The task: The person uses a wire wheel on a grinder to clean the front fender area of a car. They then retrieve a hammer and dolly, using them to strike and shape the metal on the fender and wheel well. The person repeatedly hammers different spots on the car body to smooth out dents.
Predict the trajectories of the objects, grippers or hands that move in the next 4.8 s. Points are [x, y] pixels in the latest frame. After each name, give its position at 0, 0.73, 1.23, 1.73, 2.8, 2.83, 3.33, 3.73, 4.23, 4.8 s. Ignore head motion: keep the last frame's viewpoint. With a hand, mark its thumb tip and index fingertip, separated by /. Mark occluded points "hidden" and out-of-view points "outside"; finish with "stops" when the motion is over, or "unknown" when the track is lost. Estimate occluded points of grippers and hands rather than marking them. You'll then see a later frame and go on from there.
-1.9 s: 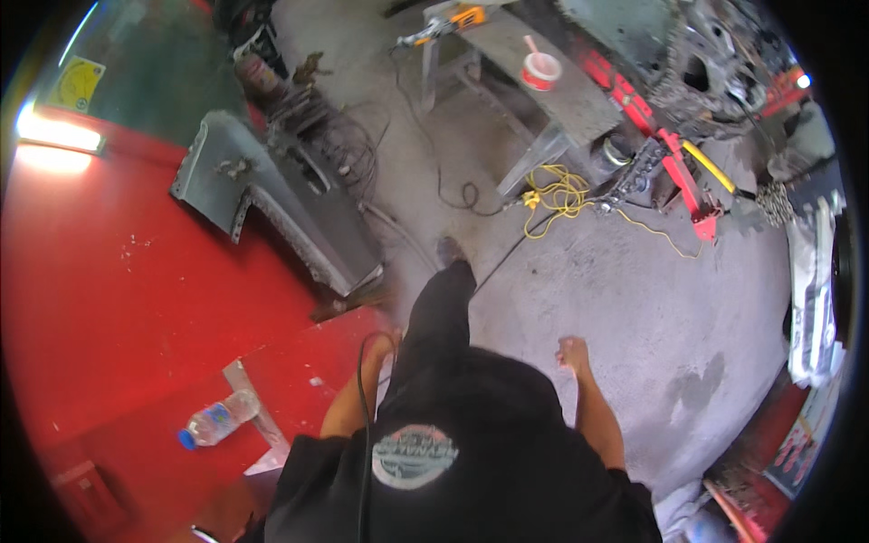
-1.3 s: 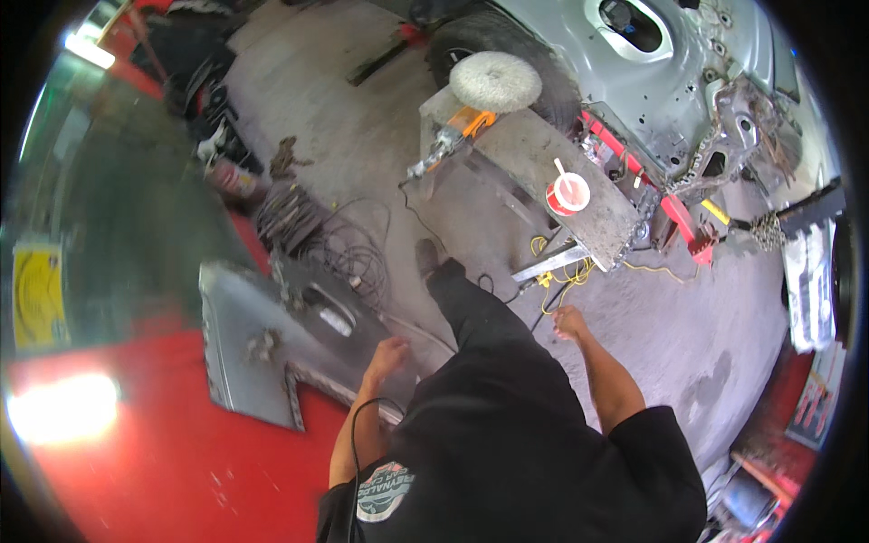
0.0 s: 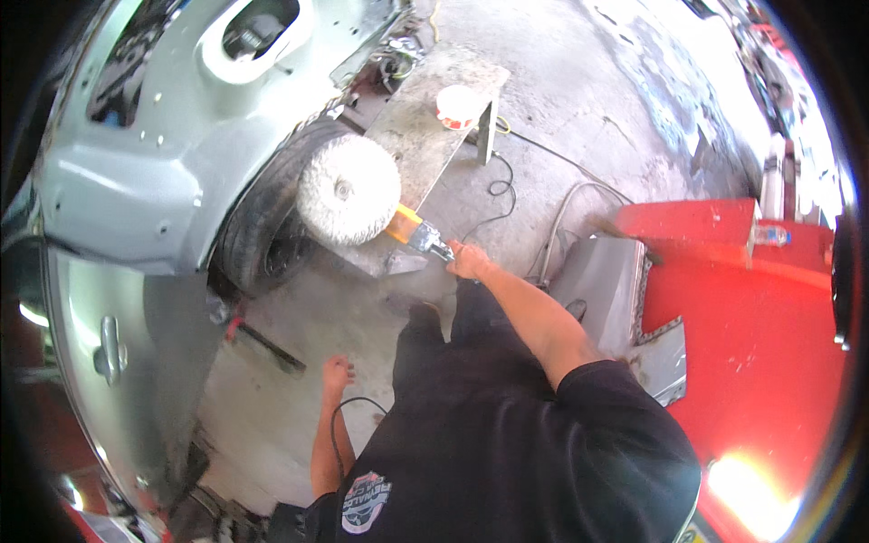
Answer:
orange polisher with white wool pad: [380, 213] [368, 212] [368, 219] [380, 217] [360, 240] [360, 240] [399, 210] [403, 219] [379, 277] [358, 291]
gray wooden bench: [414, 147] [414, 147] [414, 147] [414, 147] [407, 150] [408, 149] [430, 147] [428, 142] [402, 195] [392, 208]
red and white tub with stick: [458, 107] [458, 107] [458, 107] [458, 107] [458, 107] [458, 107] [463, 106] [465, 124] [443, 165] [426, 182]
left hand: [346, 360]/[348, 356] [380, 318]/[380, 313] [365, 295]/[364, 293] [347, 285]/[346, 285] [340, 267]/[346, 272] [341, 266]/[345, 269] [347, 259]/[355, 255] [348, 269]/[359, 268] [328, 304]/[337, 297] [320, 322]/[331, 315]
right hand: [449, 268]/[450, 246] [453, 254]/[452, 242] [456, 259]/[456, 249] [449, 250]/[452, 240] [426, 182]/[434, 187] [426, 181]/[435, 188] [445, 176]/[442, 185] [449, 192]/[442, 199] [427, 236]/[427, 242] [409, 255]/[414, 259]

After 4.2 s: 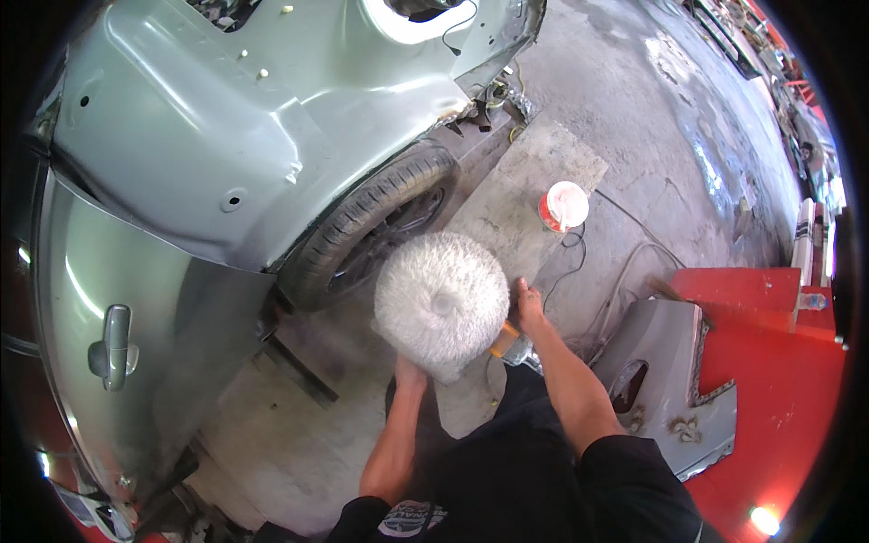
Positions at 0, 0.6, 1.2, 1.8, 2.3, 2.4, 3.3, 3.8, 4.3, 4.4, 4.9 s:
orange polisher with white wool pad: [464, 316] [435, 329] [436, 324] [402, 355] [407, 360] [407, 361] [415, 363] stops
gray wooden bench: [500, 231] [485, 243] [480, 240] [457, 274] [451, 261] stops
red and white tub with stick: [563, 206] [544, 221] [545, 224] [525, 248] stops
left hand: [404, 338]/[411, 331] [384, 356]/[396, 350] [393, 363]/[402, 355] [380, 396]/[380, 378] [398, 411]/[399, 410] [416, 400]/[414, 399] [487, 386]/[481, 388] [493, 403]/[484, 408] [562, 341]/[555, 350] [580, 311]/[574, 319] [614, 128]/[607, 134]
right hand: [520, 279]/[515, 285] [497, 297]/[497, 301] [498, 296]/[501, 304] [471, 324]/[475, 332] [468, 395]/[473, 375] [476, 406]/[483, 382] [570, 432]/[580, 414] [652, 385]/[653, 375] [674, 352]/[675, 341] [686, 335]/[687, 325] [703, 230]/[701, 222]

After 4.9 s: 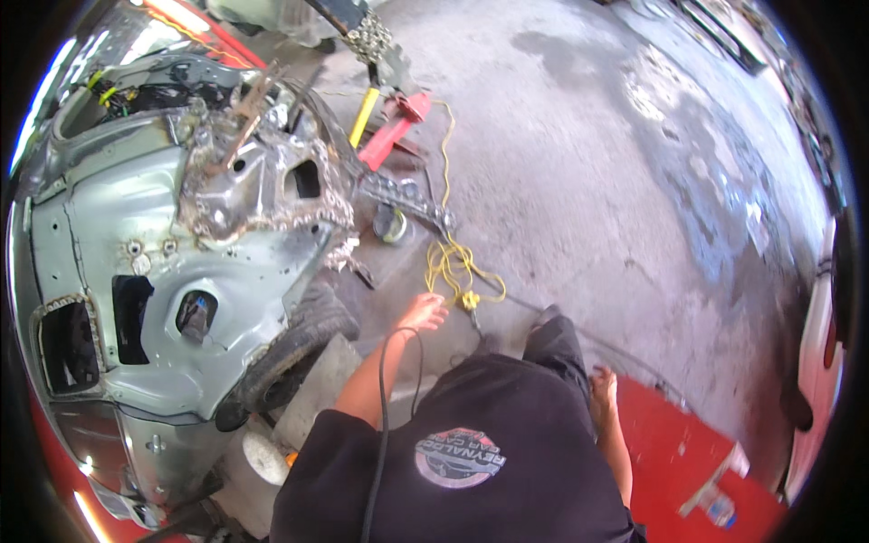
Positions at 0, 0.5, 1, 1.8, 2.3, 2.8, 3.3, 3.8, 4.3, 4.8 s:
left hand: [441, 301]/[443, 302] [502, 260]/[502, 264] [485, 130]/[486, 134] [429, 33]/[431, 38] [369, 37]/[371, 41] [321, 56]/[325, 57] [278, 70]/[281, 72] [223, 74]/[226, 76] [181, 47]/[183, 48] [158, 24]/[159, 23]
right hand: [591, 381]/[595, 369] [642, 234]/[644, 232] [584, 96]/[584, 93] [488, 3]/[491, 4] [403, 11]/[404, 14] [340, 27]/[341, 29] [275, 43]/[276, 46] [226, 41]/[226, 43] [192, 28]/[191, 26] [180, 27]/[180, 21]

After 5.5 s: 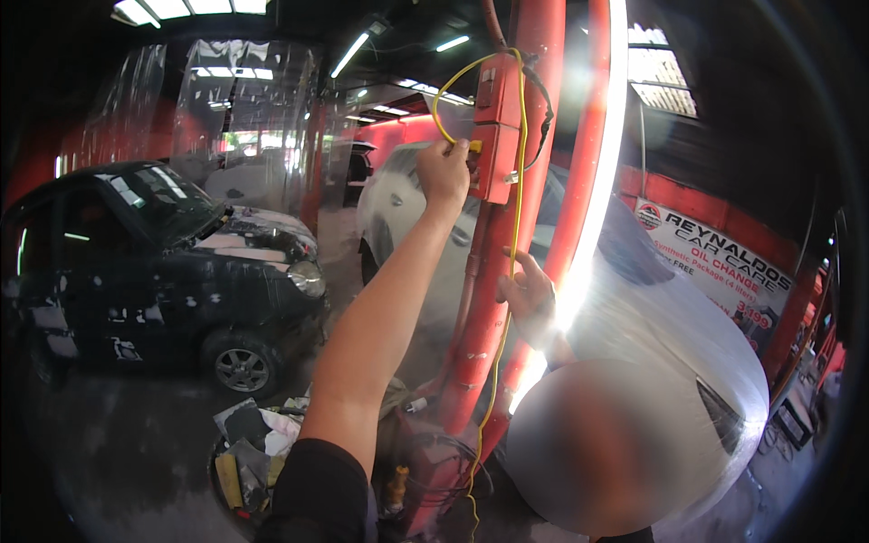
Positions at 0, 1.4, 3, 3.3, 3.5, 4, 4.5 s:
yellow extension cord: [516, 231] [755, 116] [573, 279] [393, 360] [326, 401] [522, 505] [577, 522]
left hand: [457, 136]/[464, 145] [493, 20]/[492, 33] outside outside [335, 101]/[344, 112] [513, 498]/[511, 501] [597, 495]/[594, 497]
right hand: [506, 281]/[508, 255] [760, 72]/[740, 55] [542, 463]/[541, 460] outside outside [620, 516]/[617, 523] outside

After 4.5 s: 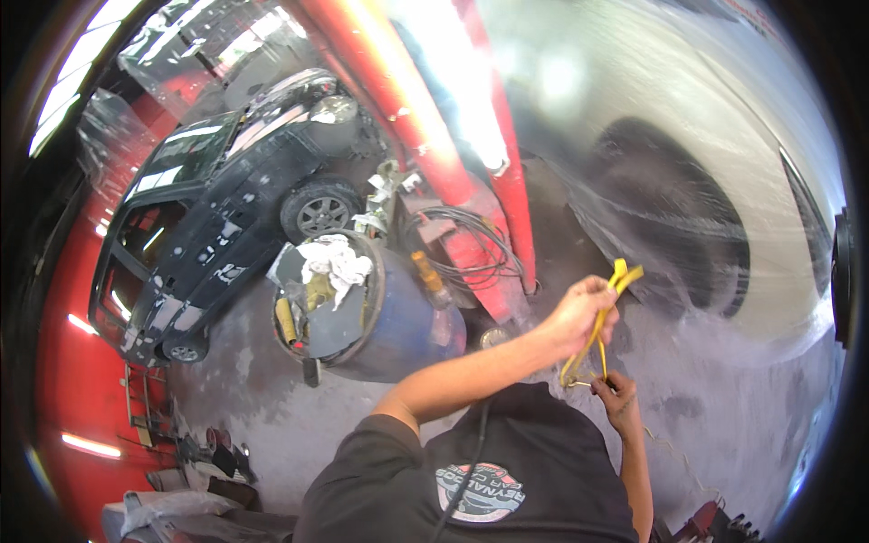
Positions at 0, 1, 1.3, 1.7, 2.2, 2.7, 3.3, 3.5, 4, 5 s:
yellow extension cord: [597, 326] [687, 368] [719, 400] [803, 367] [807, 413] hidden hidden hidden hidden hidden
left hand: [614, 291]/[613, 292] [691, 351]/[688, 358] [746, 390]/[741, 397] unknown
right hand: [594, 386]/[597, 388] [690, 391]/[688, 396] [693, 424]/[692, 430] [679, 491]/[682, 488] [740, 496]/[733, 501] unknown

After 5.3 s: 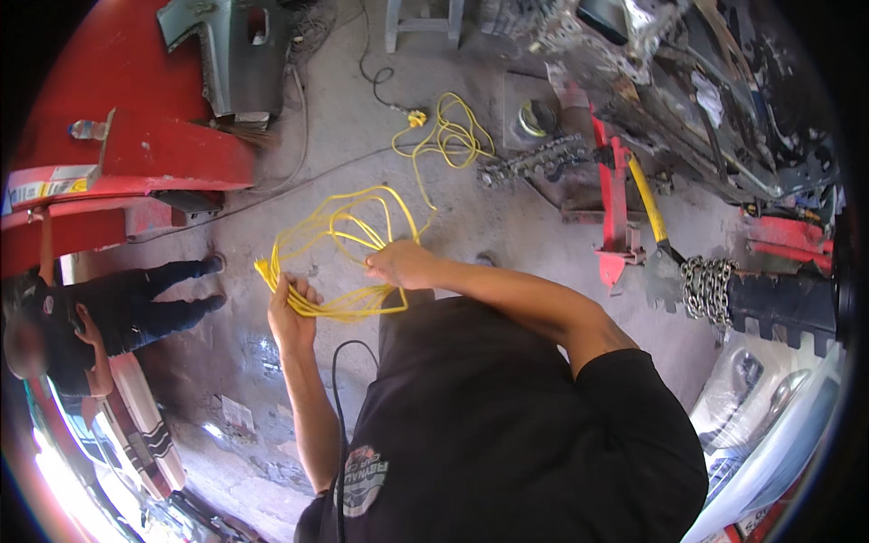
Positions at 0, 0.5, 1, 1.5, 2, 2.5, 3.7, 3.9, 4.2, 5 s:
yellow extension cord: [339, 255] [237, 194] [180, 134] [290, 64] [186, 61] [284, 18] [272, 24] [230, 35] [182, 50] [265, 32]
left hand: [283, 277]/[296, 276] [175, 200]/[182, 196] [187, 123]/[195, 129] [241, 68]/[250, 65] [187, 45]/[198, 47] [252, 13]/[257, 16] [250, 17]/[249, 22] [204, 17]/[202, 22] [169, 34]/[172, 36] [246, 26]/[247, 29]
right hand: [367, 278]/[374, 270] [424, 203]/[421, 195] [430, 86]/[437, 92] [390, 93]/[397, 89] [431, 41]/[435, 45] [322, 39]/[331, 36] [317, 35]/[325, 35] [389, 78]/[395, 76] [475, 107]/[477, 109] [321, 58]/[330, 58]

